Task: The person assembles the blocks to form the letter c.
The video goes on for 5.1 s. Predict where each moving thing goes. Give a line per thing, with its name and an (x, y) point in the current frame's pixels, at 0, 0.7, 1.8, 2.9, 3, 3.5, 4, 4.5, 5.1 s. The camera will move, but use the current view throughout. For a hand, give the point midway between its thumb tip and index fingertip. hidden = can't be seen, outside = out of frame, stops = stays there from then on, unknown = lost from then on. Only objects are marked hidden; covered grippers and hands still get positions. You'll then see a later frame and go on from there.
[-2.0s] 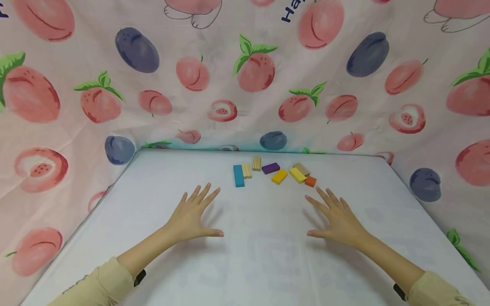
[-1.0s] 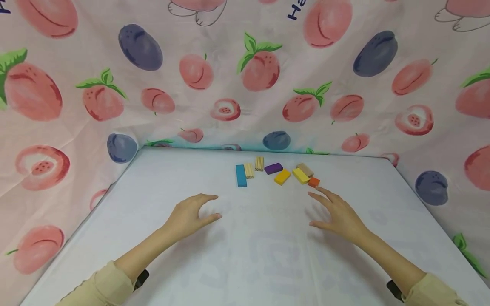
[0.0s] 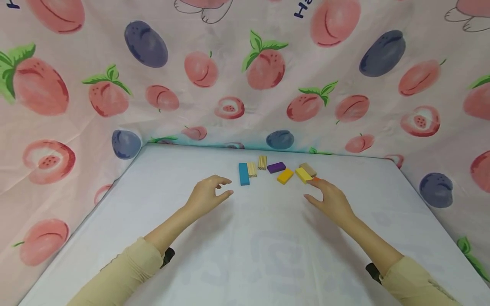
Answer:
blue rectangular block: (243, 173) (243, 173) (244, 172) (243, 172) (243, 171) (243, 172) (238, 176) (233, 181) (227, 200)
golden yellow block: (286, 176) (286, 176) (286, 176) (285, 176) (285, 177) (286, 179) (283, 175) (282, 178) (280, 192)
left hand: (234, 187) (242, 183) (248, 176) (244, 178) (243, 178) (240, 179) (233, 179) (229, 188) (222, 207)
right hand: (308, 189) (294, 185) (290, 174) (288, 174) (288, 174) (289, 177) (287, 176) (285, 182) (284, 194)

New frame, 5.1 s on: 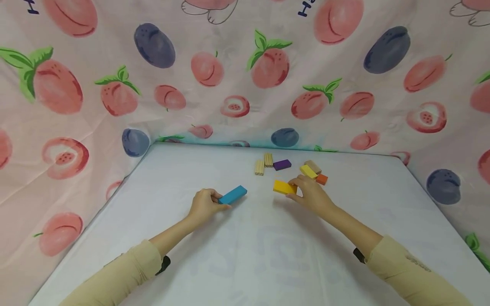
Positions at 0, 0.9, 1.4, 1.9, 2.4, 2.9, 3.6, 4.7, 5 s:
blue rectangular block: (233, 196) (237, 203) (239, 205) (244, 202) stops
golden yellow block: (284, 188) (282, 196) (282, 198) (275, 207) (267, 219) (260, 223) (253, 227) (250, 230) (249, 230)
left hand: (228, 203) (240, 207) (239, 202) (246, 202) (247, 201) (248, 194) stops
right hand: (289, 191) (286, 199) (286, 201) (279, 211) (269, 221) (262, 224) (255, 229) (252, 230) (250, 231)

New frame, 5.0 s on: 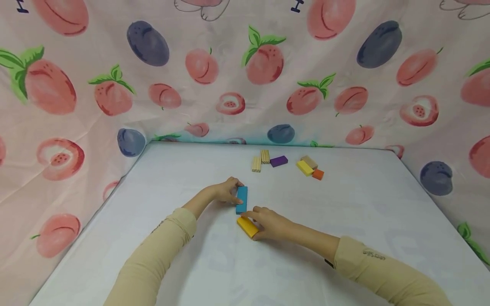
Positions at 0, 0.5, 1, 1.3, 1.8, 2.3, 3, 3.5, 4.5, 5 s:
right hand: (247, 227) (247, 227) (247, 227) (248, 227) (248, 226) (255, 210) (275, 190) (273, 191) (268, 178) (265, 170)

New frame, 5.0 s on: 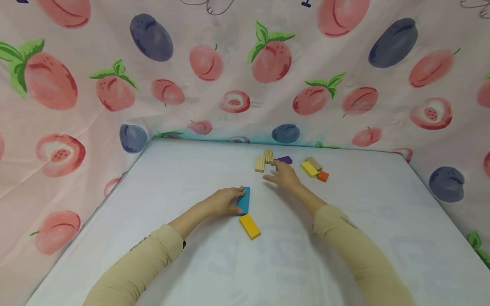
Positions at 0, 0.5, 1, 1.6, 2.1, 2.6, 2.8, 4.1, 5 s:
pale wooden block: (260, 164) (260, 164) (260, 164) (258, 162) (260, 163) (259, 162) (258, 162) (256, 174) (253, 180)
right hand: (269, 171) (262, 166) (259, 164) (260, 166) (266, 166) (265, 163) (265, 163) (262, 172) (258, 177)

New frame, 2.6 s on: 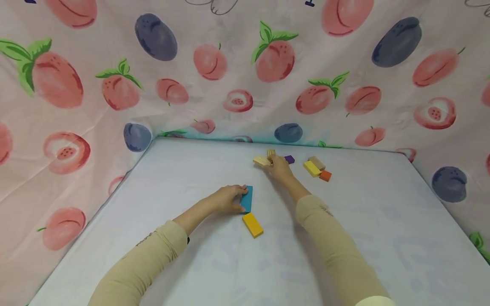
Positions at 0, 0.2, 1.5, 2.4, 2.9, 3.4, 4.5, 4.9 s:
pale wooden block: (262, 162) (261, 161) (259, 173) (255, 179) stops
right hand: (268, 163) (268, 163) (265, 171) (261, 177) (260, 176) (259, 176) (265, 172) (268, 166)

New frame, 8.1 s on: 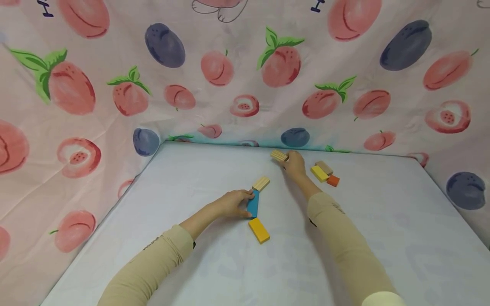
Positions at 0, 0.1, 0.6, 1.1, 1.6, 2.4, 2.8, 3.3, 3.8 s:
striped wooden block: (279, 157) (280, 157) (282, 160) (280, 166) (279, 171) (277, 173) stops
right hand: (285, 159) (286, 159) (289, 159) (287, 165) (286, 168) (284, 169) (283, 171) stops

